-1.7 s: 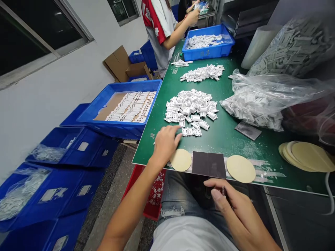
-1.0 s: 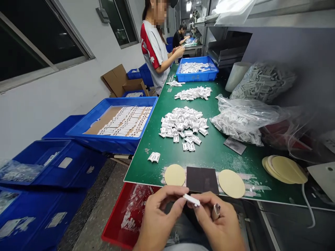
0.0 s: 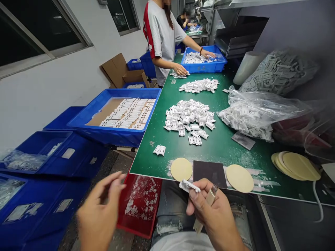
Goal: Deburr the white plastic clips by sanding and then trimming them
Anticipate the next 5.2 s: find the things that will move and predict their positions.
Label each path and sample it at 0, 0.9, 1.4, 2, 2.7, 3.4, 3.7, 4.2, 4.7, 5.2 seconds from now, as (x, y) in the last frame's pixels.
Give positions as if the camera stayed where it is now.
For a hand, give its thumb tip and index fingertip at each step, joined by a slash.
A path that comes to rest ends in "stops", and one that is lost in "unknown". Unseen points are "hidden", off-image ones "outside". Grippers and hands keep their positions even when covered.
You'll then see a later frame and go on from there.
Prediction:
metal craft knife: (208, 202) (206, 205) (206, 203) (210, 210) (211, 206) (208, 207) (210, 212) (221, 219) (222, 220) (205, 215)
white plastic clip: (189, 186) (191, 198) (194, 195) (194, 192) (200, 200) (199, 199) (201, 198) (164, 150) stops
white plastic clip: hidden hidden hidden hidden hidden hidden hidden hidden (187, 139) (190, 195)
left hand: (120, 181)/(119, 174) (196, 194)/(191, 189) (199, 190)/(194, 188) (197, 189)/(193, 184) (196, 190)/(197, 191) (195, 188)/(196, 189) (197, 190)/(197, 192) (169, 148)/(170, 146) (186, 143)/(189, 143) (187, 192)/(189, 180)
right hand: (190, 186)/(189, 189) (194, 219)/(211, 211) (197, 216)/(213, 210) (201, 213)/(210, 218) (201, 222)/(214, 210) (201, 217)/(215, 213) (204, 219)/(216, 219) (216, 224)/(218, 228) (211, 221)/(204, 221) (196, 207)/(189, 199)

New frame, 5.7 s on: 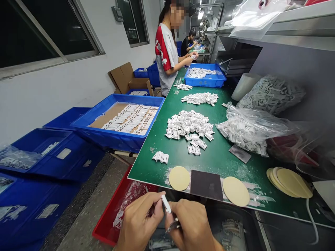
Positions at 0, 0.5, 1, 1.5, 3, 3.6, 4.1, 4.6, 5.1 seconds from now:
metal craft knife: (174, 225) (193, 220) (179, 238) (198, 223) (196, 217) (196, 229) (207, 216) (197, 216) (198, 220)
white plastic clip: (166, 204) (173, 208) (168, 214) (176, 211) (184, 214) (184, 213) (185, 207) (188, 214) (189, 213)
left hand: (163, 204)/(170, 200) (128, 193)/(130, 187) (158, 211)/(165, 208) (113, 196)/(114, 195) (186, 205)/(185, 203) (185, 205)/(182, 200) (183, 201)/(186, 201) (187, 203)/(191, 207) (188, 202)/(192, 207)
right hand: (171, 212)/(166, 212) (178, 213)/(176, 222) (172, 222)/(168, 225) (178, 218)/(174, 224) (186, 229)/(203, 226) (188, 233)/(205, 238) (196, 215)/(198, 228) (188, 235)/(203, 225) (191, 233)/(204, 228)

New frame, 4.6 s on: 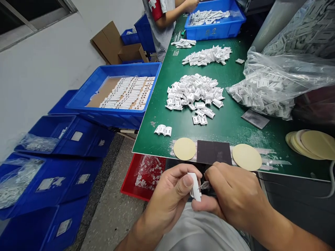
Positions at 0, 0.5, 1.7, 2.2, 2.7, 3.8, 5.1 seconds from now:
metal craft knife: (205, 185) (206, 189) (220, 185) (254, 190) (209, 187) (211, 179) (219, 183)
white plastic clip: (195, 186) (196, 185) hidden (167, 129) stops
white plastic clip: hidden hidden hidden (218, 154) (189, 172) (190, 172) (193, 178)
left hand: (193, 175)/(198, 177) (194, 173)/(200, 178) (190, 123)/(190, 116) (208, 160)/(214, 162) (180, 170)/(185, 164) (145, 162)/(138, 149) (195, 169)/(192, 165)
right hand: (196, 207)/(212, 193) (199, 205)/(212, 195) (215, 189)/(214, 187) (249, 184)/(213, 169) (188, 181)/(187, 177) (192, 172)/(191, 177) (214, 194)/(205, 177)

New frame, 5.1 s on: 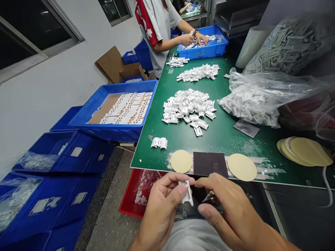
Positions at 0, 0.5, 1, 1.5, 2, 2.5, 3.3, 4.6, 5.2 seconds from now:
metal craft knife: (209, 197) (203, 196) (203, 192) (203, 198) (212, 193) (209, 206) (205, 203) (217, 215) (201, 215)
white plastic clip: (187, 192) (192, 190) (191, 189) (191, 188) (195, 192) (194, 199) (193, 202) (175, 162) (153, 143)
left hand: (188, 184)/(186, 179) (194, 180)/(190, 177) (194, 178)/(191, 177) (192, 179)/(190, 177) (194, 185)/(195, 178) (189, 179)/(189, 183) (187, 181)/(187, 187) (176, 156)/(175, 156) (146, 144)/(148, 138)
right hand: (204, 208)/(197, 191) (195, 210)/(206, 198) (195, 206)/(210, 197) (194, 204)/(212, 202) (197, 193)/(204, 212) (202, 230)/(204, 207) (200, 221)/(208, 210) (216, 216)/(217, 223) (189, 218)/(198, 225)

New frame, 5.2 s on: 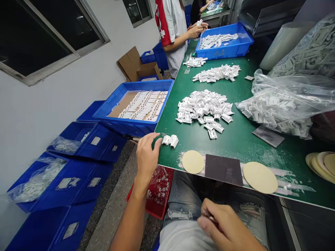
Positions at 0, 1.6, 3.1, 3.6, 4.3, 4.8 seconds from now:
metal craft knife: (210, 218) hidden hidden (219, 221) (221, 209) (222, 197)
white plastic clip: hidden (217, 153) hidden (201, 206) (205, 194) (211, 194)
left hand: (160, 140)/(162, 135) (209, 157)/(216, 156) (130, 178)/(129, 181) (197, 201)/(198, 193) (208, 188)/(202, 182) (217, 189)/(209, 184)

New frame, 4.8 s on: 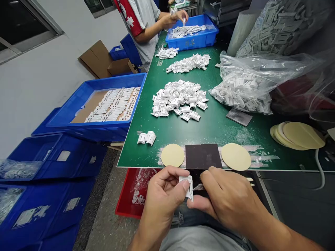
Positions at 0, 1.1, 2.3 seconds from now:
metal craft knife: (200, 187) (205, 197) (194, 193)
white plastic clip: (187, 187) (187, 184) (183, 195)
left hand: (192, 180)/(186, 176) (188, 180)/(186, 175) (184, 179)/(187, 183)
right hand: (190, 205)/(207, 194) (189, 203)/(203, 211) (185, 211)/(198, 198)

